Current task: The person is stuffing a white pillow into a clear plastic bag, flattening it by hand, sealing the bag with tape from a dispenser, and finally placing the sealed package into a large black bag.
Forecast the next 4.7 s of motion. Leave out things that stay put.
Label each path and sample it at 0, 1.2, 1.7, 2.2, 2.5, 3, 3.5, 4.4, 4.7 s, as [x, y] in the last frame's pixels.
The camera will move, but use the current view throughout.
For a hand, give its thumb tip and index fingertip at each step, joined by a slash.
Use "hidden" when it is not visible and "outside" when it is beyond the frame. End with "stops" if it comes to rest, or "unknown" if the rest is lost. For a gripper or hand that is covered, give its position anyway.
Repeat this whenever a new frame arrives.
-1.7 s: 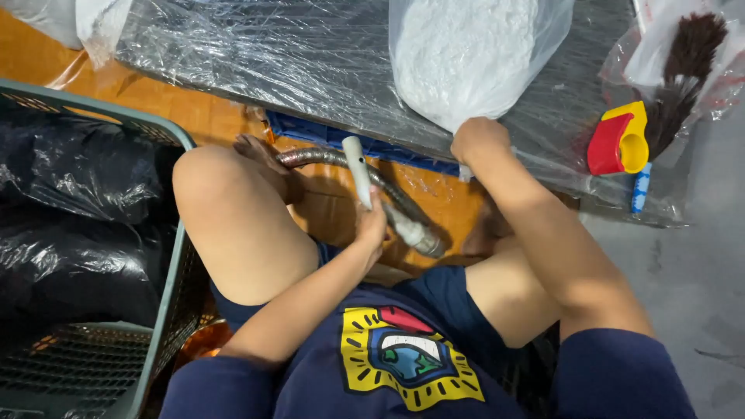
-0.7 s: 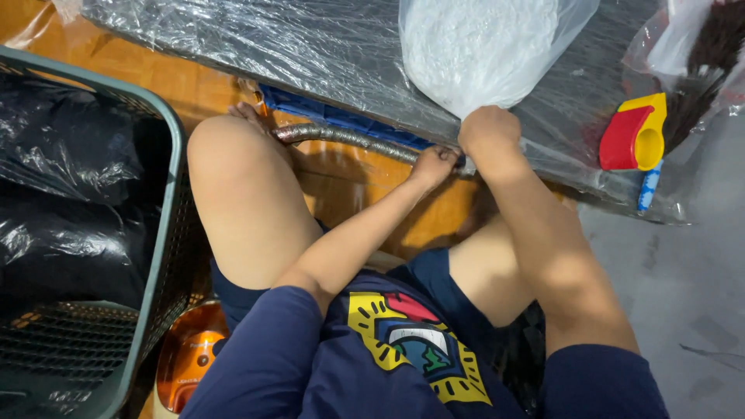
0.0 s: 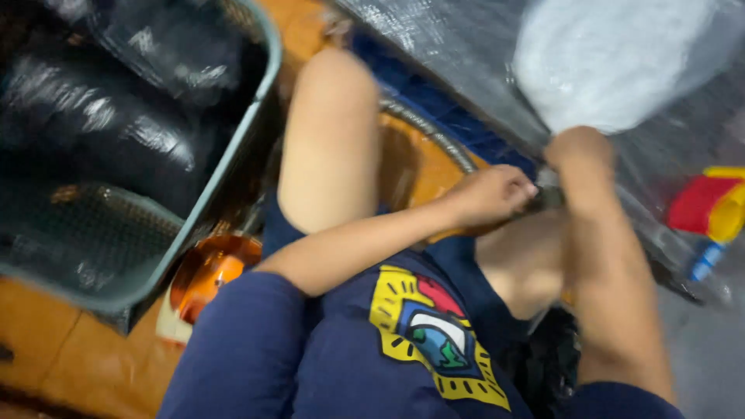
white pillow in clear plastic bag: [608, 58] hidden [582, 54] [627, 40] [649, 30] [692, 19] [629, 10] [612, 37] [628, 28]
left hand: [529, 189]/[528, 190] [234, 349]/[223, 365] [243, 311]/[211, 349] [568, 9]/[521, 17] outside/[548, 1] outside [605, 157]/[679, 104] [579, 37]/[508, 47] [607, 19]/[546, 21]

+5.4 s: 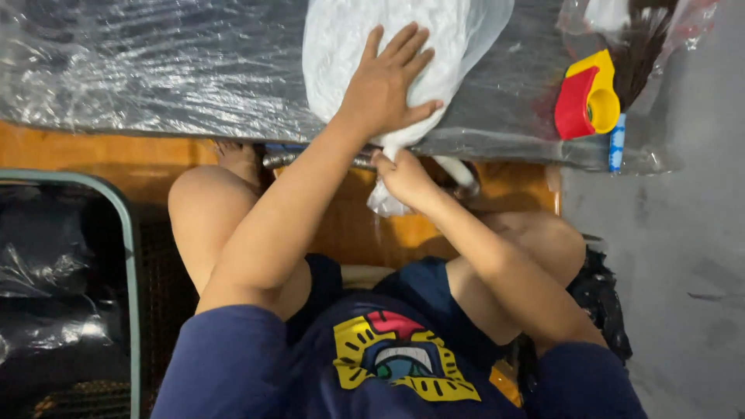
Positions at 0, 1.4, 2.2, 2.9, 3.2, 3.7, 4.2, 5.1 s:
white pillow in clear plastic bag: [393, 52] [389, 63] [391, 82] [391, 86] [391, 82] [390, 81] [392, 74] [391, 91]
red and yellow tape dispenser: [587, 98] [587, 98] [587, 98] [587, 98] [587, 98] [587, 98] [588, 90] [531, 166]
left hand: [442, 106]/[433, 51] [386, 166]/[382, 161] [394, 166]/[398, 166] [420, 183]/[405, 177] [420, 182]/[396, 169] [397, 180]/[402, 181] [389, 179]/[396, 184] [391, 179]/[400, 178]
right hand: [377, 154]/[377, 170] [368, 183]/[371, 165] [393, 178]/[395, 172] [395, 213]/[392, 188] [384, 241]/[390, 197] [391, 266]/[396, 219] [558, 105]/[589, 101] [573, 163]/[562, 172]

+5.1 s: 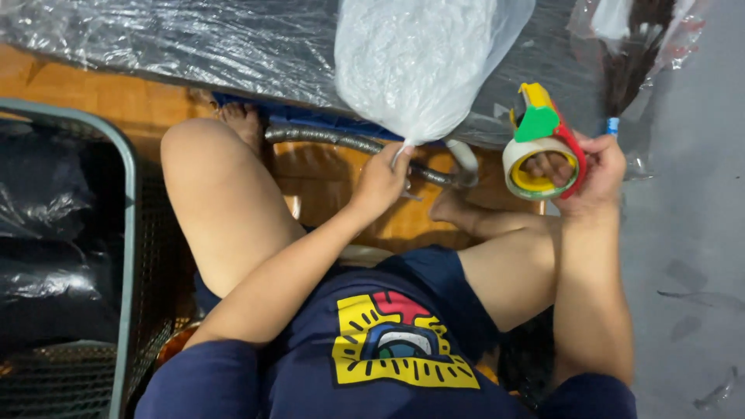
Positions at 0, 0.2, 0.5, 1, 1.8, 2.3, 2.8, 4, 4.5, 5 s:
white pillow in clear plastic bag: [417, 61] [419, 65] [418, 64] [422, 64] [415, 73] [415, 77] [411, 87] [402, 91] [404, 90] [396, 85]
red and yellow tape dispenser: [542, 145] [503, 155] [469, 154] [442, 160] [441, 164] [451, 172] [480, 194] [469, 203] [444, 210] [553, 155]
strip of clear tape: hidden hidden hidden hidden hidden hidden [423, 162] [417, 162] [419, 164] [408, 163]
left hand: [408, 148]/[414, 151] [407, 147]/[414, 151] [406, 145]/[415, 157] [400, 144]/[413, 154] [404, 145]/[410, 159] [405, 142]/[405, 162] [404, 141]/[406, 161] [398, 138]/[399, 160] [399, 141]/[398, 156] [393, 140]/[390, 157]
right hand: [583, 144]/[572, 151] [545, 154]/[522, 148] [502, 158]/[490, 148] [471, 164]/[465, 161] [461, 171]/[459, 167] [468, 173]/[470, 174] [496, 197]/[498, 199] [476, 211]/[489, 212] [441, 212]/[458, 216] [559, 157]/[568, 171]

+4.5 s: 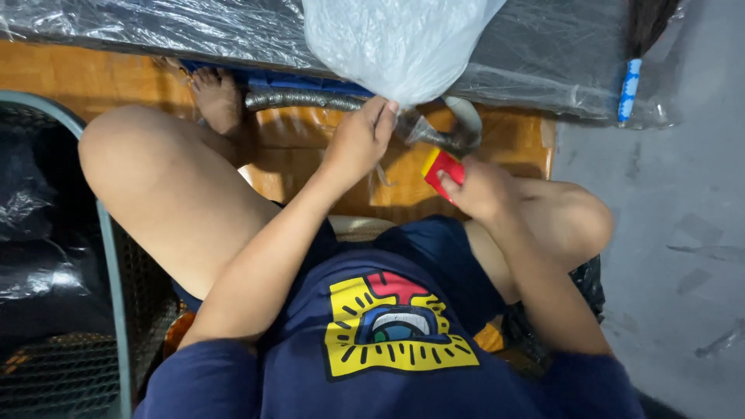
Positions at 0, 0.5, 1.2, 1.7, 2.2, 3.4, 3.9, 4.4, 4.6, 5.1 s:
white pillow in clear plastic bag: [393, 42] [384, 37] [387, 32] [392, 33] [390, 33] [395, 35] [398, 26] [396, 27] [399, 22] [402, 16]
red and yellow tape dispenser: [446, 175] [569, 107] [588, 22] [589, 40] stops
strip of clear tape: [417, 128] [403, 129] [402, 126] [406, 127] [408, 126] hidden [366, 121] [342, 122] [353, 133] hidden
left hand: [391, 106]/[392, 121] [385, 104]/[383, 124] [382, 103]/[381, 127] [384, 103]/[390, 118] [385, 103]/[390, 119] [386, 105]/[387, 130] [382, 103]/[390, 129] [369, 117]/[369, 132] [371, 116]/[369, 130] [375, 113]/[377, 120]
right hand: [443, 178]/[461, 180] [576, 110]/[585, 124] [573, 48]/[604, 25] [427, 140]/[424, 121] [422, 143]/[416, 140] [378, 118]/[381, 110] [364, 123]/[347, 106] [338, 127]/[314, 100] [361, 139]/[357, 123] [338, 130]/[345, 109]

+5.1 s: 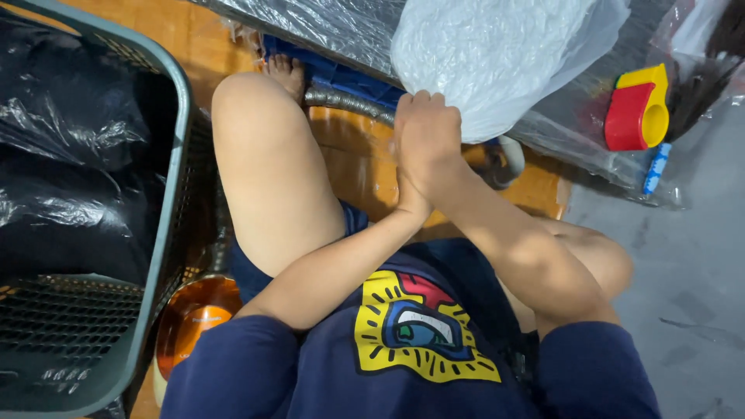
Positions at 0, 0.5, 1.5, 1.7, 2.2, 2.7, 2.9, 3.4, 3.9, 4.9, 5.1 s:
white pillow in clear plastic bag: [491, 58] [484, 59] [477, 98] [473, 97] [473, 97] [479, 99] [481, 98] [477, 99] [475, 101] [483, 104] [477, 104]
left hand: [441, 134]/[440, 140] [441, 135]/[446, 140] [461, 170]/[456, 165] [460, 174]/[456, 167] [472, 170]/[464, 172] [467, 169]/[458, 172] [475, 176]/[463, 173] [468, 178]/[459, 166] [463, 178]/[455, 167] [477, 179]/[462, 171] [469, 176]/[455, 169]
right hand: [400, 140]/[414, 124] [418, 119]/[426, 131] [479, 174]/[470, 172] [480, 174]/[471, 171] [472, 177]/[463, 176] [479, 183]/[492, 174] [486, 180]/[487, 174] [490, 180]/[491, 178] [490, 183]/[486, 181] stops

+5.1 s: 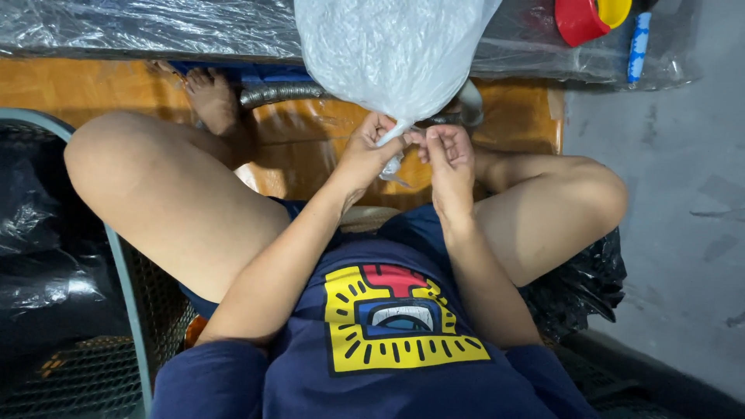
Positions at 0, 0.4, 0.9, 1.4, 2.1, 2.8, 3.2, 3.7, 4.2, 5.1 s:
white pillow in clear plastic bag: [391, 51] [392, 51] [391, 51] [394, 51] [391, 8] outside outside outside outside outside
left hand: [411, 135]/[395, 131] [412, 134]/[396, 130] [411, 135]/[398, 132] [412, 130]/[406, 142] [405, 121]/[408, 143] [403, 120]/[406, 143] [402, 125]/[401, 143] [403, 130]/[395, 150] [399, 134]/[375, 135] [412, 57]/[452, 10]
right hand: [434, 131]/[433, 130] [433, 137]/[425, 130] [421, 136]/[423, 131] [421, 134]/[417, 129] [389, 120]/[394, 130] [393, 117]/[389, 133] [414, 138]/[406, 118] [403, 129]/[396, 119] [405, 123]/[396, 108] [433, 73]/[455, 68]

